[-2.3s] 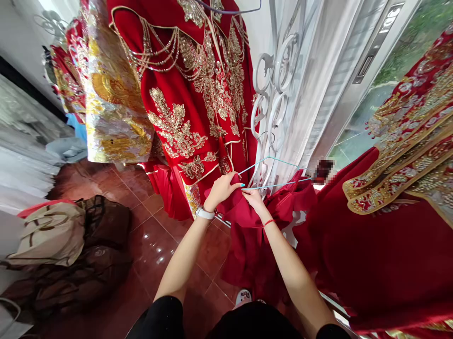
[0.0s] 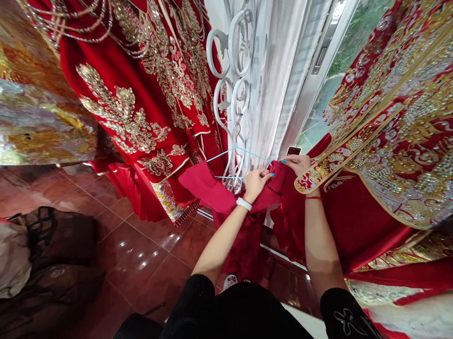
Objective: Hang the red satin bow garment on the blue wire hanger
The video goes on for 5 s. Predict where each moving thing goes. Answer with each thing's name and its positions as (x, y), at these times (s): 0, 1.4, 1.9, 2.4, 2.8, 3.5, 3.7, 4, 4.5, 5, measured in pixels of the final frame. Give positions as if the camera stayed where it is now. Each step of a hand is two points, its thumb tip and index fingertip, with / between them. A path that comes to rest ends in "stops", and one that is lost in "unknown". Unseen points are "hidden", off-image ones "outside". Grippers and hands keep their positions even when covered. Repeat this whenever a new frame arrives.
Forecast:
red satin bow garment: (239, 212) (238, 216) (238, 216) (238, 216) (237, 215) (238, 212) (238, 205) (237, 203) (240, 233) (240, 235)

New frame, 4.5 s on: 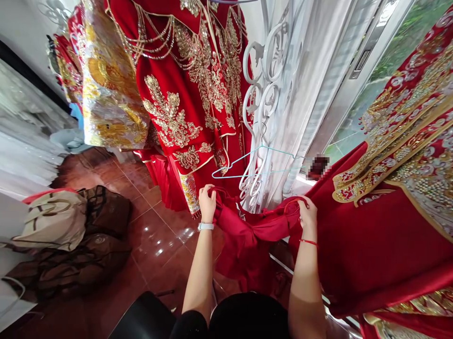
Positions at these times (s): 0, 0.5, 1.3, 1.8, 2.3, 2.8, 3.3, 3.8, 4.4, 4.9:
red satin bow garment: (252, 235) (252, 238) (255, 238) (255, 235) (251, 237) (242, 236) (239, 230) (240, 225) (244, 227) (248, 230)
left hand: (212, 191)/(215, 187) (222, 203)/(223, 197) (226, 211)/(223, 205) (224, 205)/(221, 202) (220, 208)/(211, 200) (215, 198)/(210, 189) (210, 182)/(202, 172) (215, 171)/(209, 157) (233, 176)/(239, 166) (235, 168)/(234, 175)

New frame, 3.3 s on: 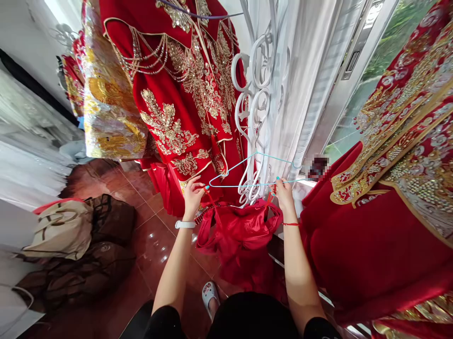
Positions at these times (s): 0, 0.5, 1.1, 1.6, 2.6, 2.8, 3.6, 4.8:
red satin bow garment: (239, 235) (241, 230) (243, 232) (248, 236) (260, 238) (257, 234) (253, 231) (247, 233)
left hand: (208, 188)/(201, 178) (213, 177)/(207, 163) (230, 181)/(236, 171) (232, 174)/(231, 180) (233, 175)/(229, 181) (231, 173)/(233, 178) (221, 235)/(218, 239) (215, 198)/(202, 193)
right hand: (275, 177)/(277, 183) (276, 179)/(280, 185) (274, 181)/(277, 187) (293, 188)/(298, 188) (307, 170)/(313, 164) (294, 170)/(295, 168) (291, 212)/(291, 207) (265, 181)/(264, 186)

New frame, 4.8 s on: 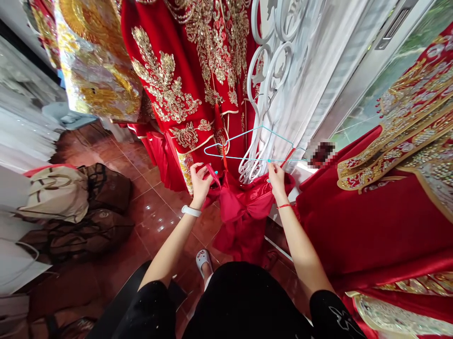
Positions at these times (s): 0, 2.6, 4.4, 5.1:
red satin bow garment: (245, 209) (257, 199) (244, 200) (247, 191)
left hand: (215, 173)/(201, 167) (227, 155)/(225, 157) (226, 153)/(225, 152) (214, 167)/(214, 164)
right hand: (269, 161)/(266, 166) (310, 147)/(323, 139) unknown

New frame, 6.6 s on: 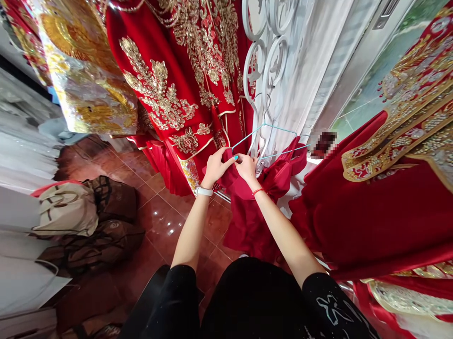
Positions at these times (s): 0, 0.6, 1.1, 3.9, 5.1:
left hand: (234, 160)/(232, 152) (270, 161)/(272, 151) (292, 159)/(291, 161) (220, 189)/(210, 179) (210, 145)/(210, 143)
right hand: (233, 160)/(230, 161) (306, 163)/(308, 160) (332, 164)/(330, 165) (274, 220)/(278, 215) (315, 144)/(312, 143)

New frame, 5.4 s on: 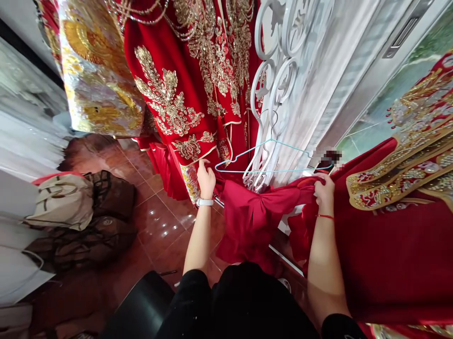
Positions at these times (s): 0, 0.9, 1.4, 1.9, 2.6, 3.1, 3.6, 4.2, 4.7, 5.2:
red satin bow garment: (258, 205) (253, 226) (239, 228) (238, 223) (235, 219) (244, 222) (248, 225) (263, 225) (262, 219) (254, 216)
blue wire hanger: (268, 158) (268, 158) (258, 159) (261, 162) (261, 163) (263, 163) (266, 162) (273, 166) (268, 165) (263, 161)
left hand: (208, 170)/(211, 163) (214, 191)/(216, 195) (220, 182)/(218, 181) (211, 170)/(206, 172) (216, 161)/(202, 142) (228, 165)/(234, 147) (236, 165)/(231, 170) (235, 166)/(231, 171) (235, 166)/(231, 171) (218, 194)/(217, 186)

